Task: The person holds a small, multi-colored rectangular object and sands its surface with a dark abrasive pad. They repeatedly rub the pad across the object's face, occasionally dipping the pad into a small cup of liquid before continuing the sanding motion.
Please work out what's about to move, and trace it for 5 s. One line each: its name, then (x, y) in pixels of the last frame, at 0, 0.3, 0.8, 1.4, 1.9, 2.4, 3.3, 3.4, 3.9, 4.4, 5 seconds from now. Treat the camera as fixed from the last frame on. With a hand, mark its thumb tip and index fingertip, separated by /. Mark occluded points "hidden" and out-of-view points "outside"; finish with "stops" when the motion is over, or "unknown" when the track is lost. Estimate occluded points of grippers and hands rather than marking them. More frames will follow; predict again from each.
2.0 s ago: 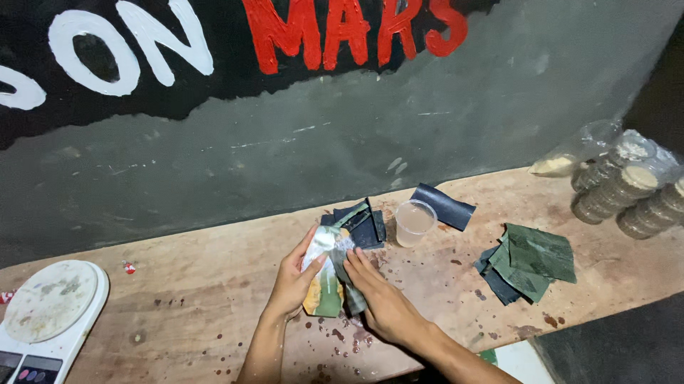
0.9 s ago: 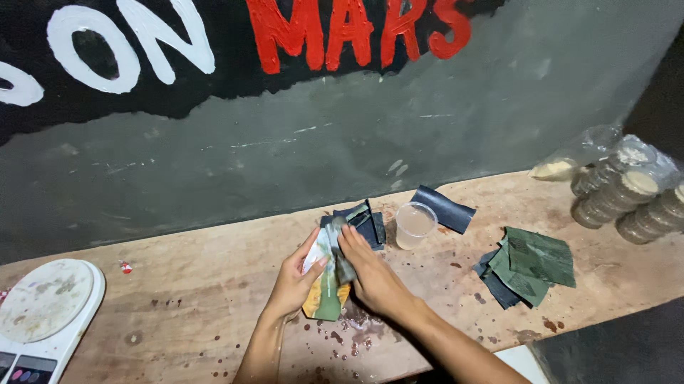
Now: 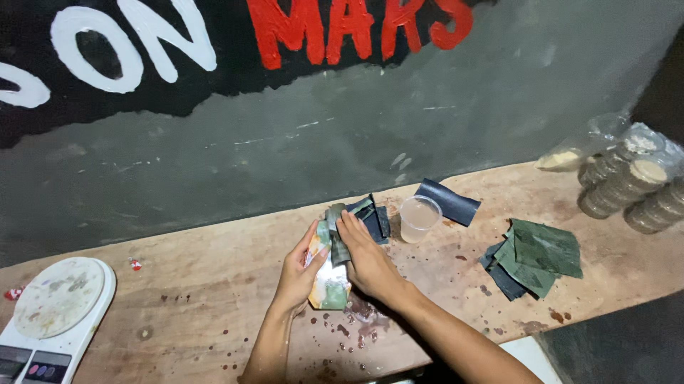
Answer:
dark gray-green sandpaper piece: (338, 235) (338, 278) (334, 238) (337, 233) (346, 249) (347, 275) (340, 260) (340, 241) (336, 291) (334, 248) (338, 229)
left hand: (326, 248)/(313, 218) (323, 247)/(309, 221) (321, 248)/(310, 221) (322, 248)/(310, 221) (326, 249)/(317, 221) (320, 247)/(310, 221) (320, 246)/(306, 219) (323, 249)/(314, 221) (314, 245)/(300, 220) (315, 243)/(297, 218) (325, 247)/(313, 220)
right hand: (355, 257)/(338, 222) (369, 298)/(336, 260) (357, 265)/(333, 223) (357, 255)/(336, 221) (372, 271)/(343, 232) (367, 296)/(344, 256) (365, 281)/(339, 243) (371, 265)/(339, 224) (357, 317)/(335, 270) (351, 269)/(332, 234) (358, 255)/(340, 214)

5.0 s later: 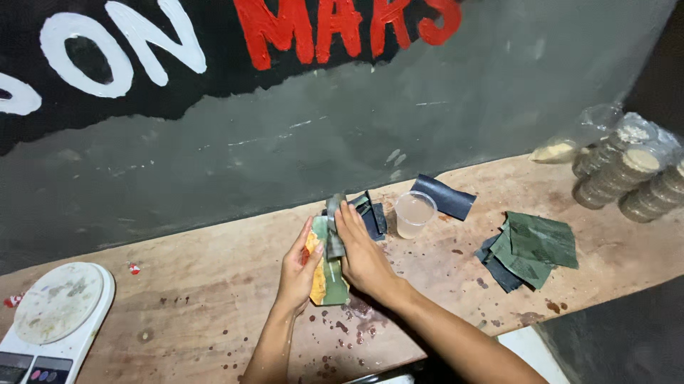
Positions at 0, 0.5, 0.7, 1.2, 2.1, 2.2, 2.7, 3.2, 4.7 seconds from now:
green, yellow and red resin slab: (326, 262) (327, 258) (329, 262) (320, 253) (329, 264) (329, 266) (327, 259) (326, 259) (313, 252)
dark gray-green sandpaper piece: (335, 226) (338, 262) (336, 225) (334, 284) (341, 247) (339, 229) (339, 262) (340, 276) (331, 299)
left hand: (322, 245)/(310, 218) (321, 244)/(307, 215) (323, 246)/(310, 216) (313, 242)/(299, 217) (325, 248)/(313, 219) (326, 248)/(315, 220) (322, 245)/(310, 218) (319, 245)/(308, 219) (303, 242)/(287, 221)
right hand: (356, 252)/(337, 211) (368, 282)/(337, 243) (358, 250)/(338, 211) (354, 302)/(332, 262) (367, 268)/(339, 228) (357, 255)/(338, 214) (356, 290)/(331, 249) (357, 304)/(334, 259) (357, 322)/(329, 278)

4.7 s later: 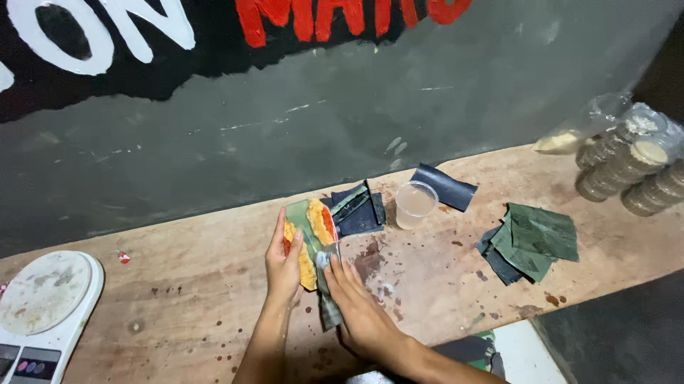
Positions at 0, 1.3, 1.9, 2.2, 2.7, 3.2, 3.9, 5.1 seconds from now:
green, yellow and red resin slab: (309, 242) (319, 252) (325, 257) (315, 248) (324, 255) (316, 244) (316, 246) (322, 250)
dark gray-green sandpaper piece: (327, 290) (330, 229) (335, 218) (328, 266) (332, 218) (332, 284) (328, 287) (331, 267)
left hand: (299, 232)/(282, 210) (313, 237)/(299, 210) (322, 240)/(312, 210) (308, 233)/(292, 208) (318, 238)/(306, 211) (306, 232)/(292, 208) (308, 237)/(292, 212) (315, 237)/(301, 207)
right hand: (354, 313)/(326, 269) (349, 244)/(328, 210) (353, 243)/(337, 204) (361, 282)/(324, 245) (348, 246)/(332, 202) (369, 308)/(329, 262) (362, 306)/(327, 265) (356, 285)/(327, 247)

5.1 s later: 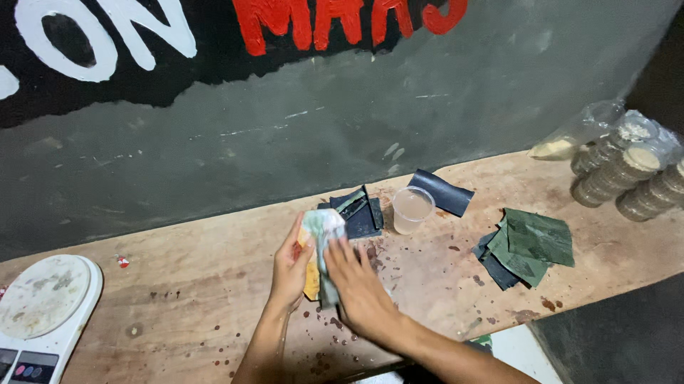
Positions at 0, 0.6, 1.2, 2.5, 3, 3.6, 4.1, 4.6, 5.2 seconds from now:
green, yellow and red resin slab: (321, 254) (313, 253) (313, 253) (308, 246) (311, 249) (318, 257) (306, 244) (303, 243) (318, 252)
dark gray-green sandpaper piece: (329, 271) (325, 264) (322, 233) (319, 258) (323, 251) (325, 222) (321, 290) (316, 260) (327, 229)
left hand: (313, 242)/(300, 212) (306, 239)/(292, 214) (305, 238)/(289, 213) (299, 234)/(285, 213) (301, 236)/(284, 211) (311, 240)/(300, 213) (294, 235)/(278, 214) (293, 234)/(273, 216) (306, 238)/(296, 220)
right hand: (354, 289)/(326, 251) (353, 289)/(318, 246) (340, 261)/(321, 219) (349, 280)/(319, 238) (344, 275)/(323, 237) (340, 241)/(322, 205) (362, 314)/(320, 267) (346, 280)/(318, 240) (349, 253)/(331, 213)

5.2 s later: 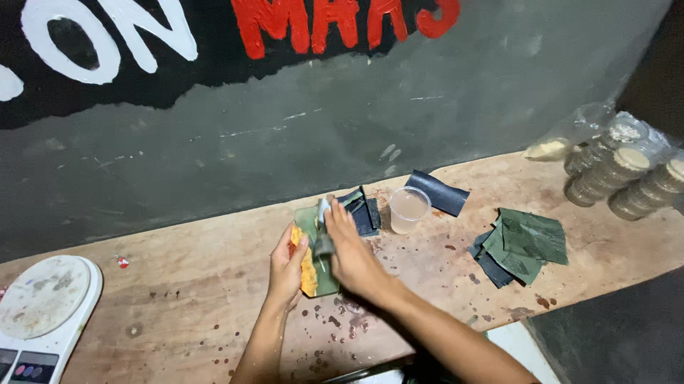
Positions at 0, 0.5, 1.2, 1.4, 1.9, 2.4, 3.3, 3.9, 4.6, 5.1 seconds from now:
green, yellow and red resin slab: (315, 253) (316, 252) (319, 252) (319, 253) (316, 252) (317, 253) (305, 248) (304, 250) (302, 249) (297, 240)
dark gray-green sandpaper piece: (324, 229) (412, 188) (409, 198) (403, 204) (414, 192) (359, 200) (320, 268) (320, 278) (316, 263) (313, 262)
left hand: (303, 239)/(294, 221) (304, 237)/(299, 218) (306, 237)/(301, 218) (308, 239)/(303, 218) (307, 238)/(302, 217) (304, 239)/(299, 219) (294, 236)/(283, 222) (292, 237)/(281, 223) (293, 237)/(286, 223) (286, 232)/(282, 215)
right hand: (346, 253)/(328, 214) (414, 183)/(407, 199) (412, 202)/(419, 209) (413, 206)/(416, 210) (407, 186)/(427, 195) (384, 215)/(358, 186) (342, 290)/(320, 250) (357, 300)/(318, 257) (342, 281)/(318, 241) (330, 281)/(312, 240)

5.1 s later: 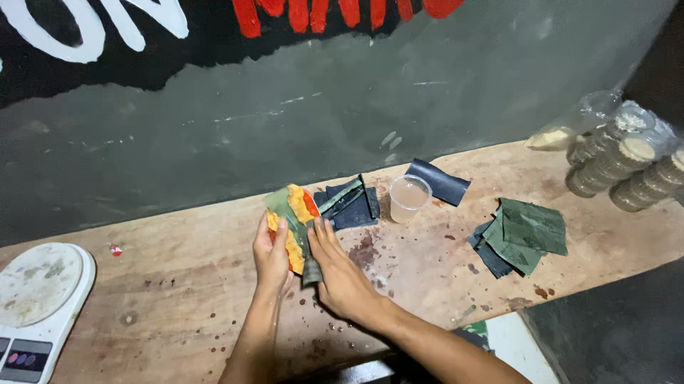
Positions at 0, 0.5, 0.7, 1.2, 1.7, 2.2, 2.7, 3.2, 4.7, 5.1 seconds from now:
green, yellow and red resin slab: (294, 228) (293, 231) (306, 240) (303, 238) (315, 248) (309, 240) (316, 248) (316, 246) (293, 230) (292, 229)
dark gray-green sandpaper piece: (311, 251) (312, 267) (316, 227) (320, 262) (323, 213) (325, 265) (327, 221) (329, 238) (312, 286) (312, 263)
left hand: (283, 219)/(279, 202) (282, 223)/(281, 210) (295, 226)/(286, 209) (294, 226)/(285, 210) (309, 228)/(300, 206) (300, 226)/(294, 208) (308, 230)/(300, 210) (308, 229)/(301, 208) (278, 224)/(273, 208) (280, 222)/(274, 209)
right hand: (327, 270)/(309, 228) (347, 285)/(311, 242) (342, 257)/(317, 211) (345, 284)/(319, 242) (343, 241)/(325, 198) (342, 286)/(324, 244) (352, 246)/(322, 204) (350, 266)/(330, 222) (339, 306)/(312, 265) (338, 285)/(311, 240)

